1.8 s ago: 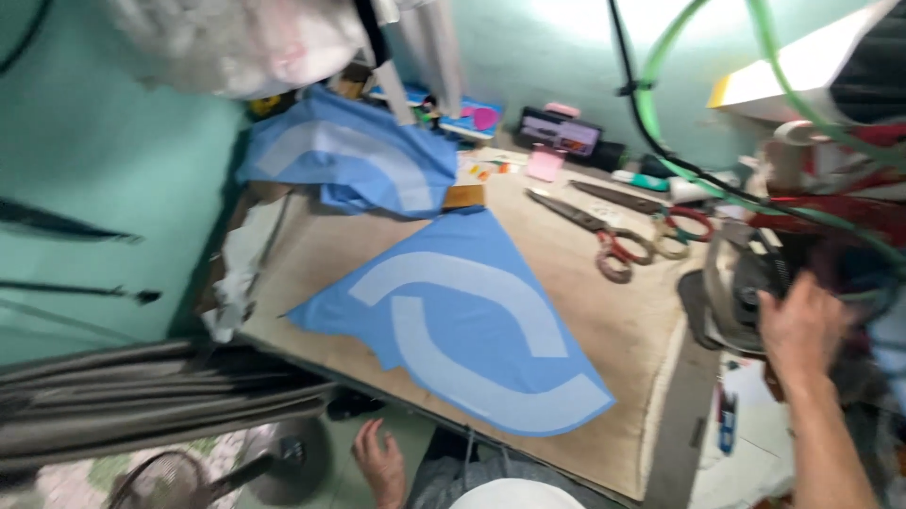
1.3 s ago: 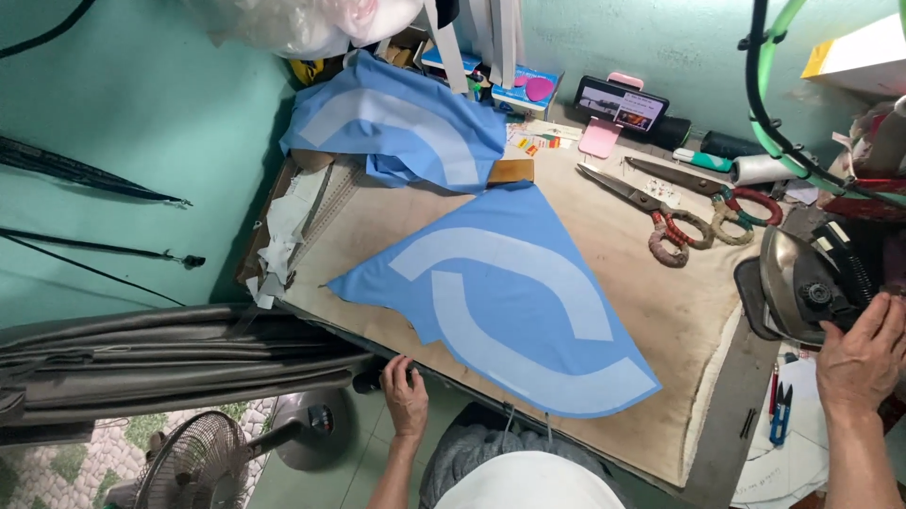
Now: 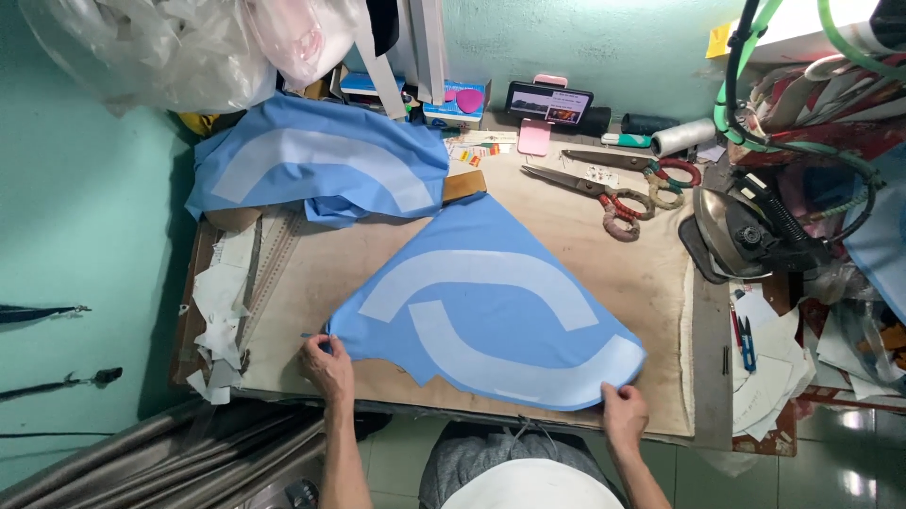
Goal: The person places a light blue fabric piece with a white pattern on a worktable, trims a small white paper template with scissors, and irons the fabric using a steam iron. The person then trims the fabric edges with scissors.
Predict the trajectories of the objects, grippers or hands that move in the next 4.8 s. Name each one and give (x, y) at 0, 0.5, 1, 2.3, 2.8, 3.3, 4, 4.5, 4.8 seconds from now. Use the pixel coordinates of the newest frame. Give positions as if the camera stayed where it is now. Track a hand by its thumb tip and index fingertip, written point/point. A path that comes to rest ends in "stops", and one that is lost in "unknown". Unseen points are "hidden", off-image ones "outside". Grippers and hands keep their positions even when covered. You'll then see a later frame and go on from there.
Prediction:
light blue triangular fabric with two white curved strips: (484, 308) (482, 306) (465, 313) (483, 332) (482, 331) (477, 326) stops
large tailor scissors with red and pink wrapped handles: (600, 194) (600, 194) (600, 194) (594, 189) (631, 240) (696, 356) (667, 345) stops
left hand: (332, 337)/(326, 341) (340, 333)/(331, 335) (346, 334)/(331, 322) (585, 394)/(574, 387) (610, 393)/(595, 389) (603, 388)/(589, 383) (594, 381)/(578, 377) stops
right hand: (607, 383)/(611, 400) (573, 391)/(578, 396) (597, 403)/(596, 413) (612, 214)/(620, 199) (639, 270)/(661, 280) (723, 349)/(737, 371) (692, 335)/(703, 341) (706, 346)/(708, 350) (707, 344)/(705, 343)

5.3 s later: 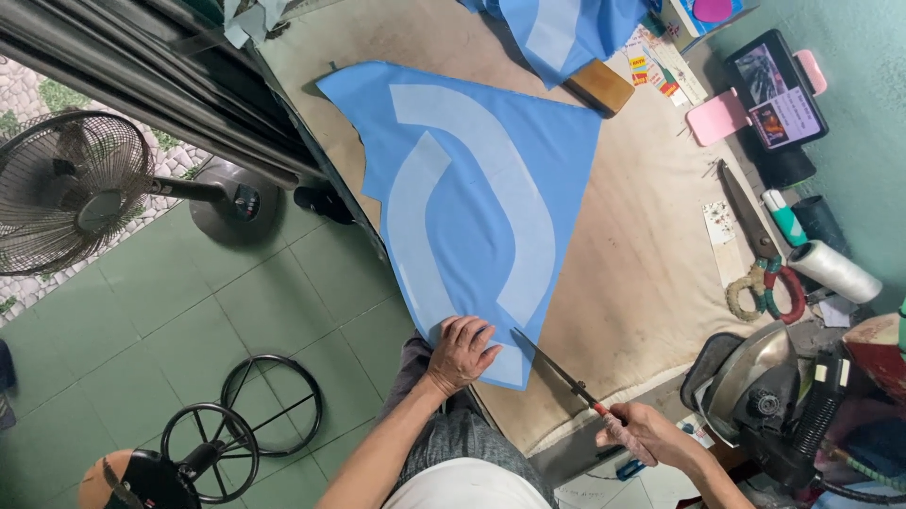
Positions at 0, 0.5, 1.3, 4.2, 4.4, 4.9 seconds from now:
light blue triangular fabric with two white curved strips: (470, 205) (470, 204) (469, 204) (465, 187) (467, 182) (477, 182)
large tailor scissors with red and pink wrapped handles: (583, 392) (570, 383) (562, 374) (464, 400) (448, 385) (447, 374)
left hand: (502, 345)/(493, 329) (501, 345)/(492, 328) (501, 344)/(492, 328) (413, 276)/(434, 254) (466, 281)/(483, 277) (492, 287)/(504, 281)
right hand: (610, 419)/(614, 419) (597, 399)/(587, 411) (588, 392)/(577, 404) (442, 426)/(436, 435) (423, 413)/(415, 425) (422, 391)/(410, 407)

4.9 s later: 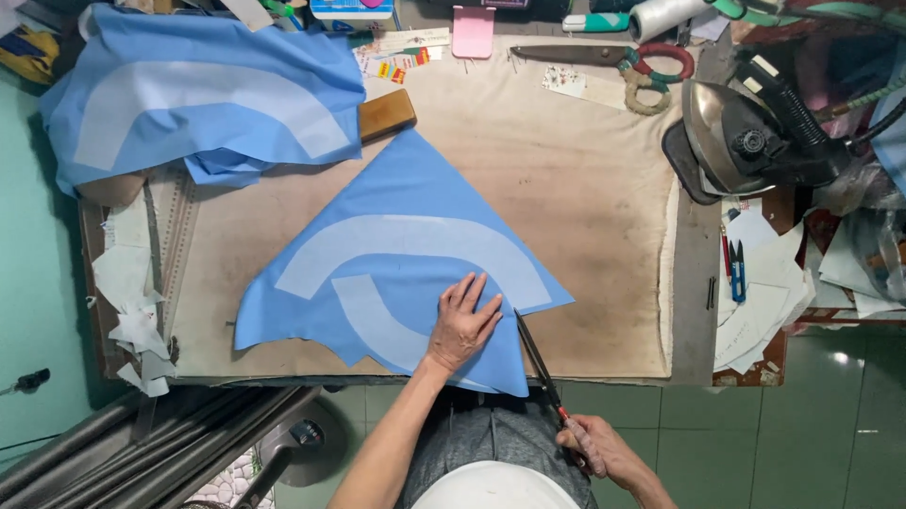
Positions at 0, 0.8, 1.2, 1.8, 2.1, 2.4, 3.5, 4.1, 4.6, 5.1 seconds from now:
large tailor scissors with red and pink wrapped handles: (552, 392) (551, 394) (552, 394) (552, 391) (552, 391) (555, 391) (553, 376) (553, 366) (552, 356) (555, 352)
right hand: (553, 426)/(560, 444) (549, 430)/(556, 443) (550, 429)/(555, 443) (552, 426)/(553, 441) (548, 429)/(560, 439) (551, 430)/(561, 440) (564, 412)/(560, 422) (564, 401)/(563, 413) (565, 384)/(562, 413) (572, 376)/(567, 398)

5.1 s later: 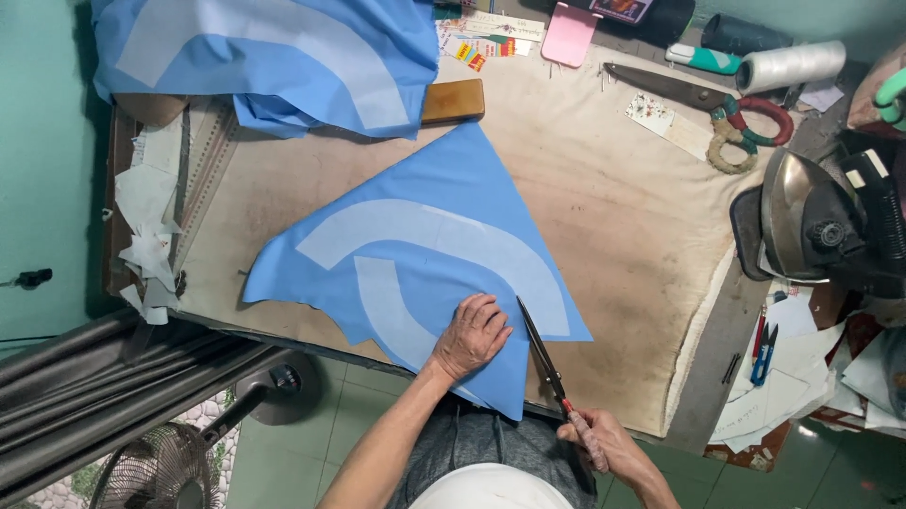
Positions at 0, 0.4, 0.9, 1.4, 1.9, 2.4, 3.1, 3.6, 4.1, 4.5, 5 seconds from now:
large tailor scissors with red and pink wrapped handles: (556, 385) (558, 376) (560, 368) (566, 360) (571, 351) (578, 344) (578, 324) (580, 312) (577, 306) (573, 302) (567, 293)
left hand: (511, 326)/(504, 317) (512, 325)/(504, 315) (511, 326)/(503, 316) (511, 321)/(502, 314) (509, 322)/(500, 316) (507, 320)/(500, 310) (506, 315)/(497, 309) (503, 316)/(495, 307) stops
right hand: (567, 413)/(557, 435) (578, 399)/(567, 431) (576, 400)/(569, 409) (588, 384)/(584, 401) (597, 372)/(593, 393) (610, 364)/(596, 390) (611, 345)/(602, 365) (619, 330)/(611, 349) (620, 316)/(610, 346) (614, 314)/(604, 342) (605, 302)/(600, 319)

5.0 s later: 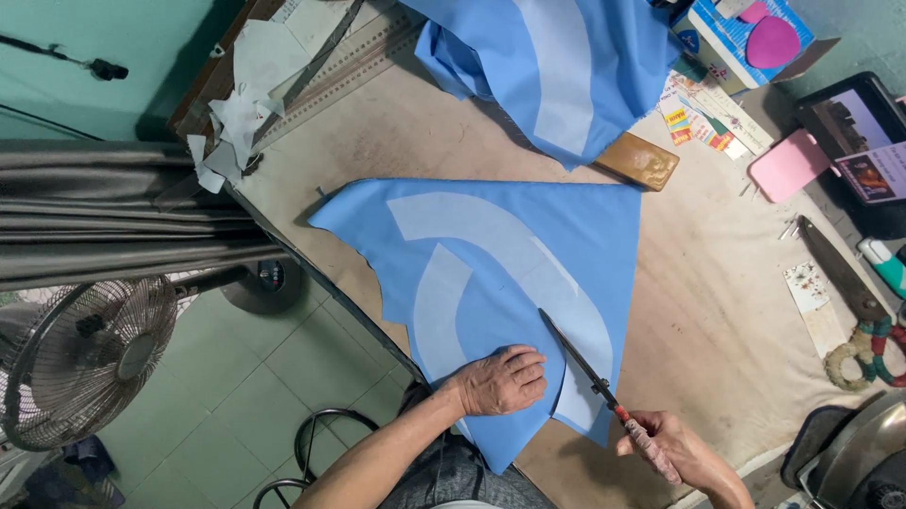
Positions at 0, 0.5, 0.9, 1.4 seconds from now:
large tailor scissors with red and pink wrapped handles: (602, 387) (596, 381) (598, 379) (592, 370)
right hand: (633, 419)/(622, 434) (625, 424)/(610, 424) (631, 415)/(610, 433) (625, 410)/(607, 411)

